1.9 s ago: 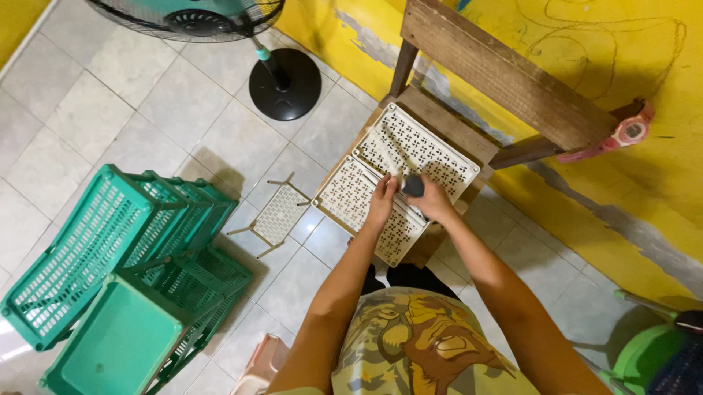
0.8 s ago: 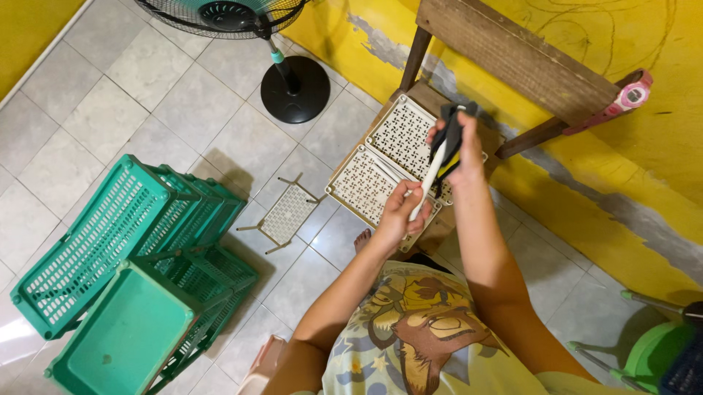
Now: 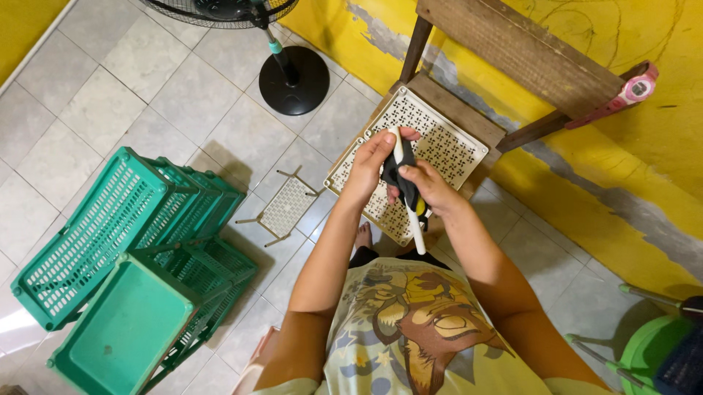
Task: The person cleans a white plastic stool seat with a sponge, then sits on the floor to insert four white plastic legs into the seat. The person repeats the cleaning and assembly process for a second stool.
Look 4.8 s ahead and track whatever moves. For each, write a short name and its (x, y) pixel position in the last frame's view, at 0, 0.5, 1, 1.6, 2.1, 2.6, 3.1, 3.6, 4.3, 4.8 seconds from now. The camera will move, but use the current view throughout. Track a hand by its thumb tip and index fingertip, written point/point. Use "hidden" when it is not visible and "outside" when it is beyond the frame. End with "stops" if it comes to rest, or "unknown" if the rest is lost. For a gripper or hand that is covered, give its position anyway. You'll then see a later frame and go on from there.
black and yellow sponge: (403, 179) (404, 187) (399, 188) (425, 203) (441, 140) (435, 149) (427, 173) (438, 166) (435, 173) (414, 179)
white plastic leg tube: (408, 191) (401, 179) (390, 162) (355, 171) (372, 174) hidden hidden hidden hidden hidden
white plastic leg tube: hidden hidden hidden hidden hidden (383, 176) (384, 139) (442, 155) (431, 184) (417, 192)
left hand: (388, 139)/(407, 140) (389, 159)/(400, 155) (387, 164)/(400, 167) (354, 167)/(357, 174) (379, 179)/(373, 182) (376, 172)/(371, 173) (388, 165)/(387, 167) (427, 187)/(427, 201) (414, 195)/(411, 181) (409, 139)/(420, 138)
right hand: (401, 168)/(392, 178) (401, 174)/(396, 189) (396, 177)/(392, 190) (415, 200)/(423, 197) (438, 149)/(451, 133) (435, 161)/(445, 143) (431, 174)/(425, 171) (439, 147)/(432, 148) (432, 157)/(426, 162) (408, 174)/(406, 185)

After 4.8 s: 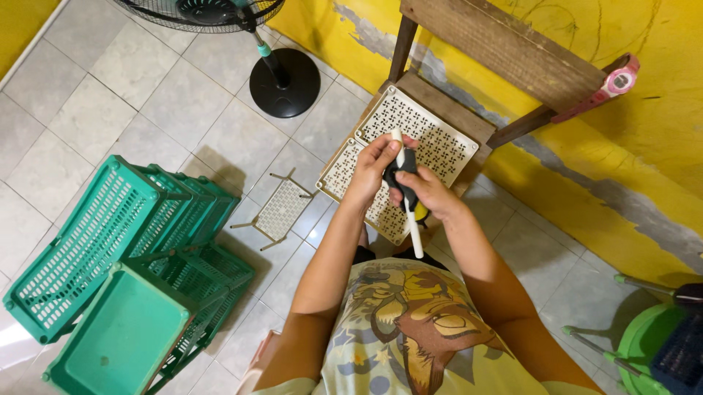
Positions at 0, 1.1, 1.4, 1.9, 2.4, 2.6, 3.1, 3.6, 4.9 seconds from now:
black and yellow sponge: (404, 180) (397, 188) (401, 190) (395, 204) (409, 203) (412, 208) (412, 205) (402, 187) outside
white plastic leg tube: (408, 193) (391, 162) (390, 150) (365, 166) (365, 183) (374, 187) (378, 181) hidden hidden
left hand: (397, 141)/(408, 139) (387, 149)/(396, 151) (390, 163)/(401, 164) (375, 166)/(376, 169) (371, 180)/(367, 184) (382, 189)/(377, 192) (383, 185)/(379, 186) (392, 192)/(392, 184) outside
right hand: (398, 175)/(397, 186) (393, 179)/(390, 189) (393, 178)/(392, 189) (386, 199)/(388, 207) (405, 196)/(407, 193) (407, 197)/(407, 197) (411, 195)/(414, 191) (421, 183)/(419, 176) outside

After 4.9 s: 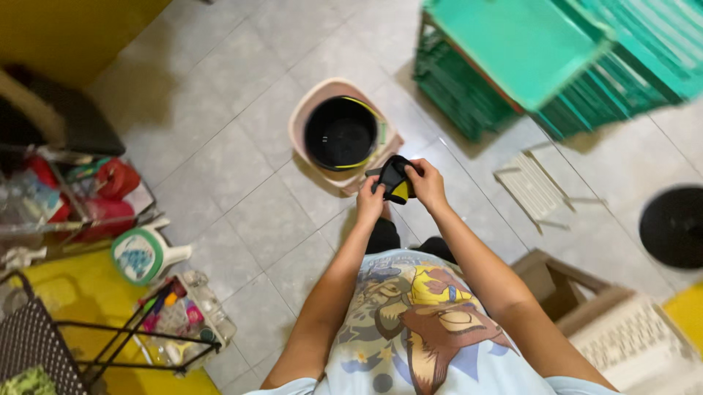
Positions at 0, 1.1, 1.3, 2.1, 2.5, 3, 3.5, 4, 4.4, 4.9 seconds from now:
black and yellow sponge: (394, 179) (333, 160) hidden hidden hidden hidden hidden hidden hidden hidden
white perforated plastic stool seat: (626, 346) (626, 346) (626, 346) (626, 346) (574, 379) (572, 379) (560, 314) (554, 265) (531, 246) (527, 234)
left hand: (383, 184)/(381, 179) (367, 172)/(370, 169) (416, 176)/(421, 176) (532, 325)/(534, 328) (556, 356)/(553, 358) (562, 341)/(557, 340) (538, 266)/(533, 252) (513, 241)/(511, 236) (498, 225)/(495, 224) (493, 216)/(491, 212)
right hand: (408, 167)/(409, 164) (380, 170)/(375, 171) (431, 178)/(426, 177) (545, 344)/(543, 338) outside outside (567, 373)/(570, 373) (585, 306)/(594, 306) (557, 281)/(559, 279) (555, 271)/(558, 266)

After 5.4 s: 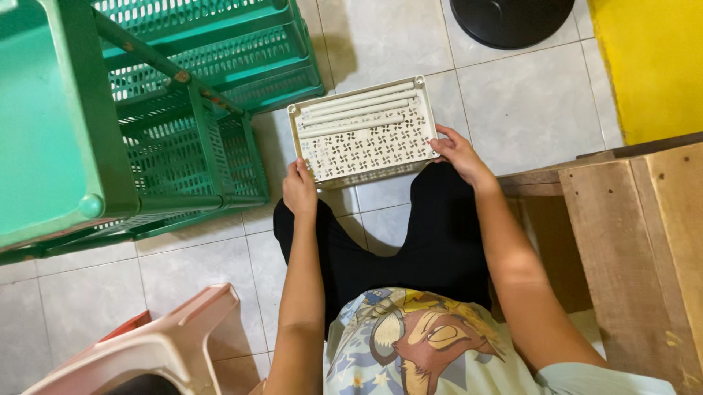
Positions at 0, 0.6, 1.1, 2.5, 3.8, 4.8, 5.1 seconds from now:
white perforated plastic stool seat: (364, 131) (362, 136) (360, 131) (380, 104) (380, 118) (383, 137) (378, 138)
white plastic stool with four legs: (368, 176) (368, 176) (368, 176) (363, 150) hidden hidden hidden
left hand: (301, 162)/(301, 164) (419, 170)/(417, 162) (415, 163)/(418, 154) (408, 166)/(397, 156) (314, 152)/(328, 165) (313, 136)/(302, 130) (364, 112)/(351, 95)
right hand: (432, 141)/(430, 127) (436, 144)/(428, 148) (431, 141)/(425, 146) (436, 139)/(433, 145) (354, 179)/(338, 177) (328, 119)/(322, 105) (431, 66)/(423, 65)

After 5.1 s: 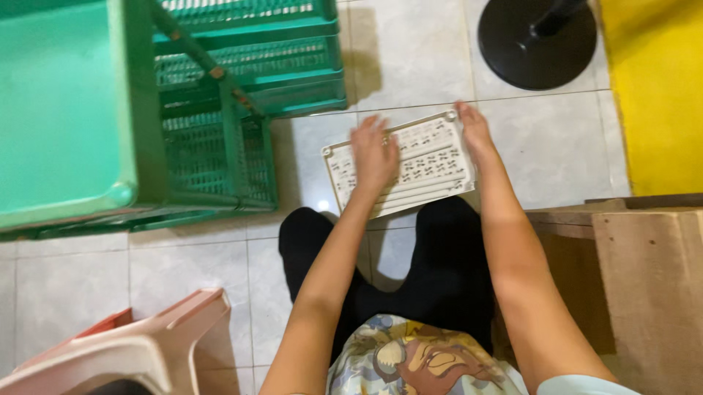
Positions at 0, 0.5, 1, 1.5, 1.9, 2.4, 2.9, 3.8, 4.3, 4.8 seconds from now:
white perforated plastic stool seat: (400, 163) (385, 182) (386, 181) (388, 174) (390, 173) (388, 163) (394, 163) (396, 161) (394, 161) (391, 166)
white plastic leg tube: (407, 115) (407, 115) (407, 115) (407, 115) (407, 115) (378, 178) (360, 115) (297, 105) stops
white plastic leg tube: hidden hidden hidden hidden (382, 190) (382, 190) (382, 190) (382, 190) (381, 185) (432, 150)
left hand: (395, 137)/(385, 119) (443, 123)/(432, 128) (436, 122)/(429, 127) (369, 174)/(358, 160) (367, 182)/(337, 160) (350, 165)/(332, 141) (323, 148)/(314, 131) (325, 145)/(319, 126) (323, 147)/(317, 127) (350, 153)/(338, 137)
right hand: (461, 103)/(453, 100) (439, 136)/(434, 131) (443, 128)/(434, 129) (444, 128)/(447, 117) (431, 163)/(438, 141) (400, 181)/(400, 171) (359, 125)/(356, 115) (314, 118)/(321, 108) (374, 172)/(379, 172) (426, 156)/(428, 145)

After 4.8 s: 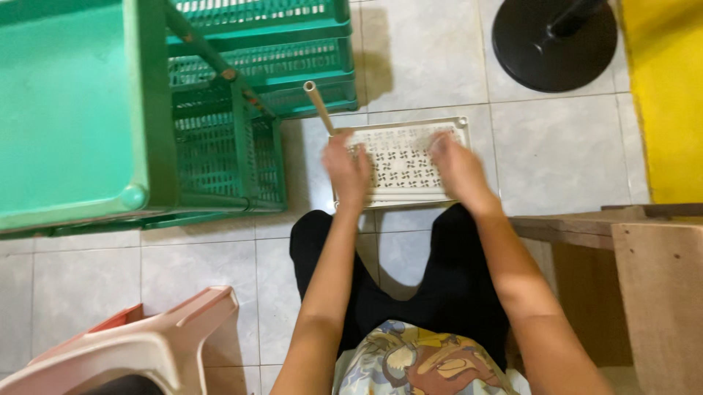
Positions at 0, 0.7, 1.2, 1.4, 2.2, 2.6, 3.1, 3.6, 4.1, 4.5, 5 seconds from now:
white perforated plastic stool seat: (401, 163) (400, 174) (401, 173) (402, 173) (395, 145) (397, 144) (398, 147) (393, 147) (386, 151) (397, 158) (397, 159)
white plastic leg tube: (404, 197) (404, 197) (404, 197) (404, 197) (370, 135) (361, 138) (323, 174) (320, 183) stops
white plastic leg tube: (404, 203) (404, 203) (404, 203) (404, 203) (404, 203) (404, 203) (382, 191) (364, 181) (436, 143) (517, 173) (519, 172)
white plastic leg tube: (442, 148) (525, 101) (489, 103) (490, 104) (487, 82) stops
left hand: (361, 150)/(350, 134) (453, 185)/(445, 151) (453, 184)/(445, 151) (454, 183)/(444, 150) (320, 175)/(319, 162) (337, 189)/(323, 161) (337, 192)/(326, 164) (331, 188)/(319, 166) (369, 198)/(364, 192) (440, 198)/(445, 192) (442, 201)/(445, 195)
right hand: (436, 153)/(438, 143) (520, 98)/(534, 93) (479, 109)/(489, 101) (475, 105)/(491, 99) (379, 150)/(384, 138) (352, 148)/(357, 131) (324, 187)/(328, 176) (354, 177)/(355, 166) (429, 159)/(434, 141) (514, 173)/(529, 162) (510, 175)/(522, 163)

